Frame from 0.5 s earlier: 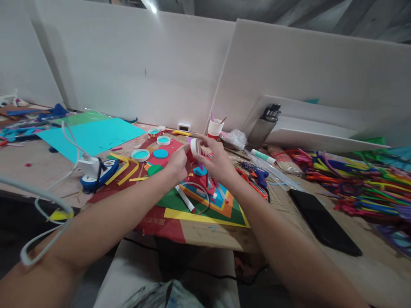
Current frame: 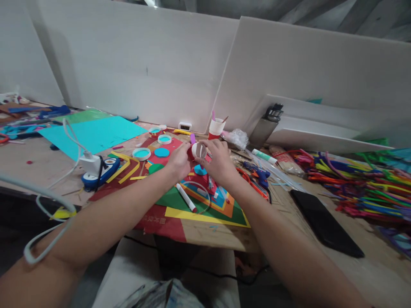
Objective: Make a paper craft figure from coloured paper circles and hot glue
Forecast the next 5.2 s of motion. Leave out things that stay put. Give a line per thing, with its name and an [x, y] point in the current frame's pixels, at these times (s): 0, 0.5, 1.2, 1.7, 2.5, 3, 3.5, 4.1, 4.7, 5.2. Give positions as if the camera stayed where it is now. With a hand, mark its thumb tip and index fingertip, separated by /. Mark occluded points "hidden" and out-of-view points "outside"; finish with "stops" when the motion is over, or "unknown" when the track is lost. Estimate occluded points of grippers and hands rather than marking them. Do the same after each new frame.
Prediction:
red paper cup piece with purple strips: [192, 151] [193, 152] [198, 153] [195, 146] [181, 142] [185, 143] [192, 143] stops
white paper cup base: [198, 151] [200, 151] [204, 150] [209, 140] [202, 162] [199, 170] stops
blue hot glue gun: [262, 175] [262, 175] [262, 175] [262, 175] [262, 175] [261, 172] [261, 170] [239, 133] [226, 144] [227, 145]
left hand: [192, 142]/[197, 141] [195, 139]/[201, 141] [199, 142]/[207, 142] [191, 138]/[199, 139] [176, 132]/[185, 134] [181, 134]/[189, 135] [189, 135]/[193, 136] [186, 132]/[193, 138] [189, 132]/[195, 139] [188, 131]/[192, 135]
right hand: [197, 157]/[197, 143] [198, 157]/[198, 142] [200, 156]/[201, 142] [206, 146]/[209, 136] [199, 166]/[202, 159] [247, 155]/[250, 156] [257, 174]/[259, 173] [231, 145]/[231, 139] [220, 154]/[218, 144] [220, 156]/[217, 147]

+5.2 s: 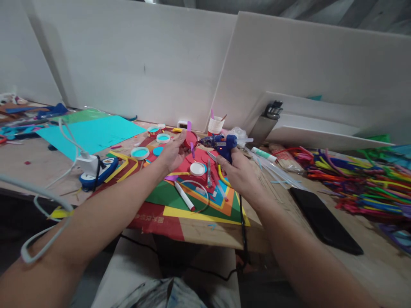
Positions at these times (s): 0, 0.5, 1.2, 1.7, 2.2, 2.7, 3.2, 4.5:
blue hot glue gun: [224, 144] [226, 142] [221, 144] [220, 144] [221, 144] [220, 146] [231, 141] [233, 141]
right hand: [218, 155]/[215, 145] [220, 152]/[216, 145] [213, 156]/[210, 144] [213, 156]/[210, 146] [212, 157]/[209, 145] [213, 159]/[210, 145] [222, 154]/[219, 154] [224, 152]/[221, 146]

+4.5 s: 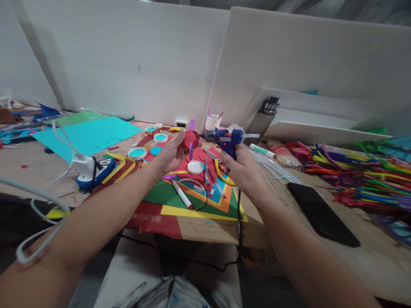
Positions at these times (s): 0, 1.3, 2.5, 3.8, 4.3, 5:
red paper cup piece with purple strips: [191, 139] [194, 143] [186, 140] [196, 147] stops
white paper cup base: [195, 167] [195, 167] [195, 167] [203, 146] stops
blue hot glue gun: [228, 139] [232, 145] hidden [259, 168] stops
left hand: [184, 127]/[193, 134] [190, 134]/[195, 140] [181, 127]/[186, 137] [197, 142]/[201, 139] [196, 145]/[199, 140] [198, 146]/[201, 148]
right hand: [220, 150]/[217, 143] [225, 153]/[229, 156] unknown

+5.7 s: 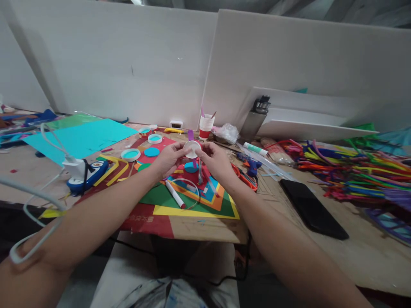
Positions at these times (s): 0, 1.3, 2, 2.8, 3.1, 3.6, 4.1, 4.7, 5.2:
red paper cup piece with purple strips: [191, 150] [183, 148] [165, 152] [162, 161] stops
white paper cup base: [192, 149] [184, 144] [167, 147] [164, 158] stops
yellow paper strip: [155, 175] [155, 175] [155, 175] [155, 175] [125, 177] [120, 169] [100, 158] [100, 173] [109, 155]
yellow paper strip: [120, 174] [120, 174] [120, 174] [120, 174] [120, 174] [120, 174] [120, 174] [120, 174] [130, 158]
left hand: [192, 148]/[194, 146] [187, 142]/[186, 142] [170, 147]/[167, 143] [209, 177]/[217, 173] [214, 198]/[224, 194] [213, 200]/[225, 197] [208, 208]/[223, 202] [207, 213]/[222, 212] [211, 215]/[222, 218]
right hand: [196, 149]/[196, 149] [199, 148]/[199, 148] [187, 167]/[185, 168] [166, 180]/[164, 174] [168, 178]/[165, 175] [163, 173]/[165, 175] [126, 167]/[133, 166] [131, 173]/[126, 174] [133, 166]/[139, 168]

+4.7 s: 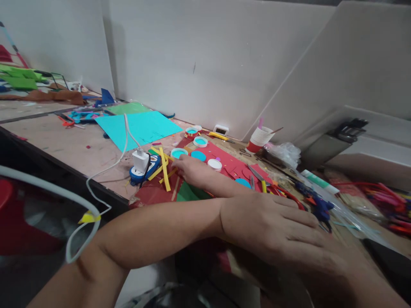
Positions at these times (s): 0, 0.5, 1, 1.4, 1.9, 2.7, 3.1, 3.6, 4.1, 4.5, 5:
yellow paper strip: [164, 168] [186, 156] [188, 170] [189, 182] [189, 182] [191, 188] [175, 174] [170, 166] stops
yellow paper strip: [170, 174] [192, 158] [213, 157] [231, 161] [202, 178] [175, 171] [166, 152] [203, 129] [278, 163] [257, 160] [268, 163]
left hand: [305, 266]/[318, 269] [314, 273]/[317, 276] [302, 255]/[308, 256] [304, 270]/[305, 266] [298, 293]/[292, 282] [284, 295]/[290, 307] [289, 285]/[286, 287] [297, 271]/[297, 269] [268, 159]/[271, 178] [254, 154]/[251, 159] [266, 166]/[260, 174]
right hand: [180, 171]/[174, 170] [192, 168]/[195, 171] [211, 159]/[212, 164] [232, 166]/[229, 168] [197, 184]/[208, 186] [190, 187]/[195, 186] [176, 168]/[181, 168] [205, 131]/[206, 140] [270, 168]/[263, 165] [259, 175]/[250, 176] [264, 171]/[257, 172]

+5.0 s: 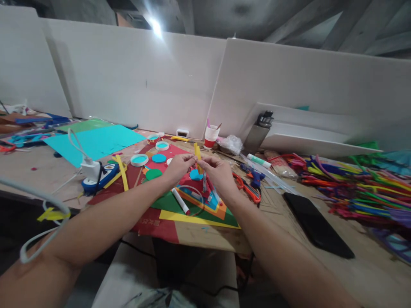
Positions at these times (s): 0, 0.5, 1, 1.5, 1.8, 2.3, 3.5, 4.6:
yellow paper strip: [197, 154] [198, 156] [203, 171] [202, 172] [202, 173] [203, 173] [206, 153] [192, 153]
left hand: [200, 157]/[199, 164] [203, 155]/[201, 167] [208, 162]/[200, 174] [208, 166]/[204, 175] [210, 166]/[204, 176] [211, 169]/[205, 178] [200, 156]/[197, 162] [184, 139]/[183, 141]
right hand: [197, 161]/[197, 163] [198, 160]/[204, 162] [203, 156]/[203, 158] [202, 157]/[202, 160] [203, 157]/[202, 162] [205, 155]/[203, 159] [218, 147]/[217, 150] [199, 164]/[202, 168]

